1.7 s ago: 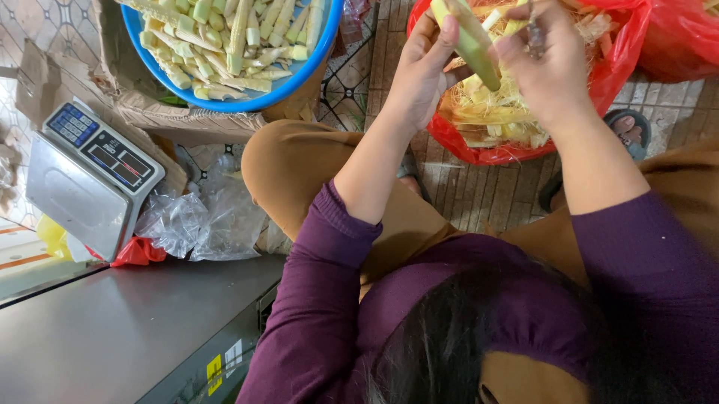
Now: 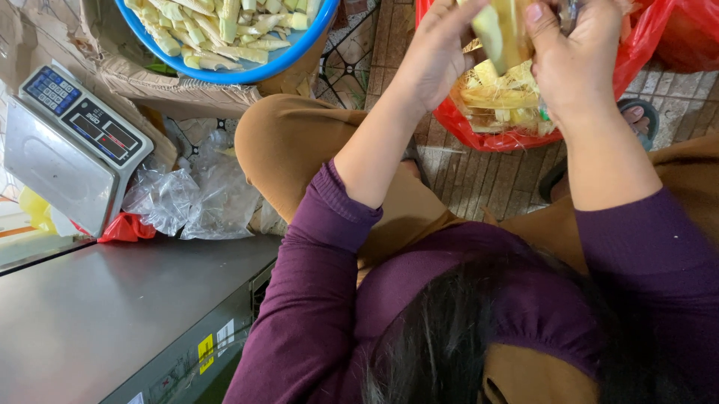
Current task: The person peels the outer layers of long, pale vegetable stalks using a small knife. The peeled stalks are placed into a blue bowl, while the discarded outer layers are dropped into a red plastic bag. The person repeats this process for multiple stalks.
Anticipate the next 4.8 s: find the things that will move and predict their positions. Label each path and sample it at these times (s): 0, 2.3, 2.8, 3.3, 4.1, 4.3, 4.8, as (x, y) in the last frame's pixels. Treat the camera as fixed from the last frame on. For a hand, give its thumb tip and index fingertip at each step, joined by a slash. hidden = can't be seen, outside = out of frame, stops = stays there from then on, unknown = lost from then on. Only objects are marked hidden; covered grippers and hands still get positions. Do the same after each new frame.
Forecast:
small green-handled knife: (565, 22) hidden (557, 58) (551, 45) (542, 41) (543, 35) (543, 29)
pale baby corn ear: (497, 29) hidden hidden hidden outside outside outside
right hand: outside (533, 9)/(530, 2) (544, 6)/(541, 4) (546, 10)/outside (535, 21)/outside (537, 19)/outside (538, 18)/outside

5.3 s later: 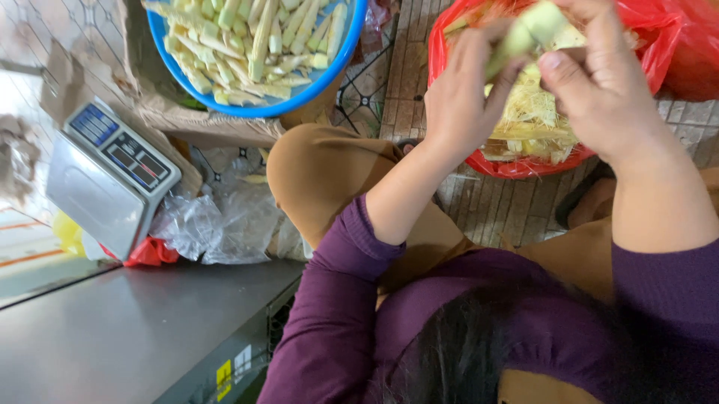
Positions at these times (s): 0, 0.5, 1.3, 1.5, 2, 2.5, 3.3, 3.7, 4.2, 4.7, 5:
small green-handled knife: (557, 88) (559, 103) (535, 113) (546, 95) (573, 53) (589, 66) (575, 51) (581, 45) (584, 78) (566, 52) (582, 46)
pale baby corn ear: (522, 39) (511, 33) (492, 17) (477, 9) (508, 39) (515, 35) (509, 31) (514, 62) (522, 55) (508, 62) (513, 56)
left hand: (516, 57)/(502, 24) (498, 32)/(505, 2) (481, 19)/outside (453, 4)/outside (494, 26)/(498, 19) (495, 29)/(504, 1) (497, 18)/(502, 13) (508, 41)/(516, 31) (504, 33)/(520, 10) (510, 39)/(513, 14) (501, 38)/(508, 18)
right hand: (544, 60)/(548, 10) (553, 48)/(532, 10) (523, 72)/(504, 45) (525, 86)/(513, 66) (531, 51)/(541, 56) (561, 46)/(565, 50) (532, 60)/(538, 40) (550, 52)/(549, 48) (566, 37)/(548, 19) (533, 54)/(536, 58) (564, 56)/(571, 34)

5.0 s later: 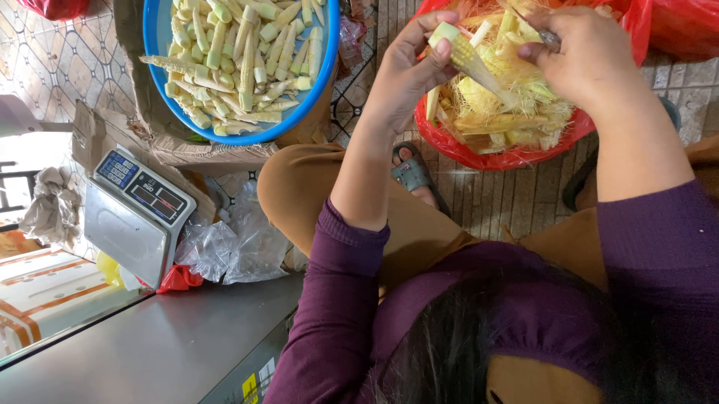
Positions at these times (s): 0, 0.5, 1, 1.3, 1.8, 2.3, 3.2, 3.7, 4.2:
small green-handled knife: (544, 34) (537, 37) (517, 50) (559, 70) (544, 73) (524, 41) (553, 53) outside hidden
pale baby corn ear: (466, 58) (447, 35) (451, 40) (454, 38) (466, 53) (463, 71) hidden hidden hidden
left hand: (450, 44)/(455, 24) (434, 25)/(433, 17) (430, 23)/(424, 31) (432, 30)/(436, 12) (442, 46)/(450, 15) (441, 58)/(463, 29) unknown
right hand: (527, 46)/(532, 24) (517, 54)/(515, 52) (502, 49)/(512, 57) (528, 25)/(508, 19) (519, 32)/(501, 42) (484, 59)/(491, 38) (531, 61)/(546, 49) outside outside

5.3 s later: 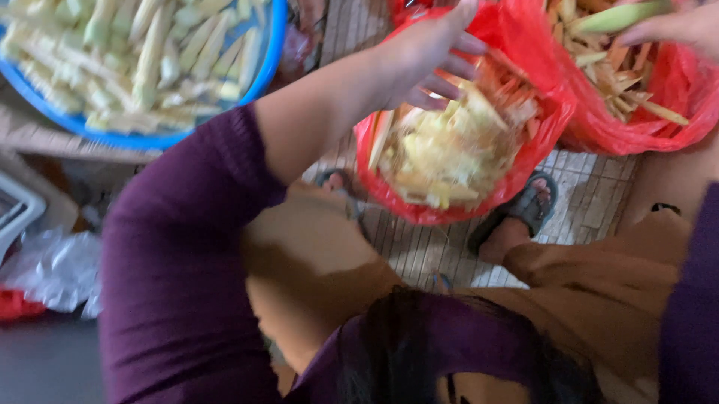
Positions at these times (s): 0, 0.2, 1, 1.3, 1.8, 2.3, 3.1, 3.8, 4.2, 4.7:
small green-handled knife: hidden (514, 107) (475, 194) (467, 191) (468, 192) (475, 205) (490, 205) (491, 176) stops
green-husked baby corn ear: (620, 17) (459, 131) (448, 172) (448, 175) (451, 180) (455, 191) (458, 207) (433, 140) (436, 147) (433, 152)
left hand: outside/(488, 54) (491, 73)/(522, 130) (455, 192)/(454, 170) (455, 194)/(449, 162) (461, 200)/(440, 173) (459, 207)/(454, 191) (461, 217)/(463, 212) (418, 134)/(426, 117) (439, 158)/(433, 115) (459, 182)/(439, 127)
right hand: (620, 43)/(615, 20) (484, 117)/(481, 98) (478, 205)/(466, 153) (475, 206)/(469, 157) (473, 189)/(471, 175) (473, 203)/(463, 168) (483, 163)/(472, 144) (450, 170)/(455, 162) (456, 169)/(459, 178) (459, 161)/(464, 169)

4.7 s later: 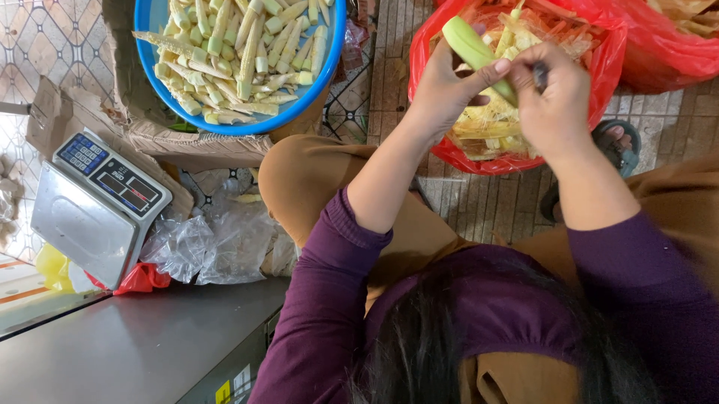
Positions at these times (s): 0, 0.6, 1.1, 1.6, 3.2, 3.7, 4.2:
small green-handled knife: (539, 76) (621, 39) (571, 51) (510, 65) (546, 98) stops
green-husked baby corn ear: (480, 58) (469, 58) (486, 45) (488, 50) hidden hidden (489, 64)
left hand: (505, 65)/(483, 38) (482, 67)/(487, 35) (492, 57)/(489, 43) (493, 61)/(487, 38) unknown
right hand: (506, 66)/(511, 72) (601, 44)/(599, 49) (518, 67)/(521, 10) (511, 65)/(510, 15) (529, 66)/(531, 42) (538, 66)/(541, 22) (537, 65)/(537, 36)

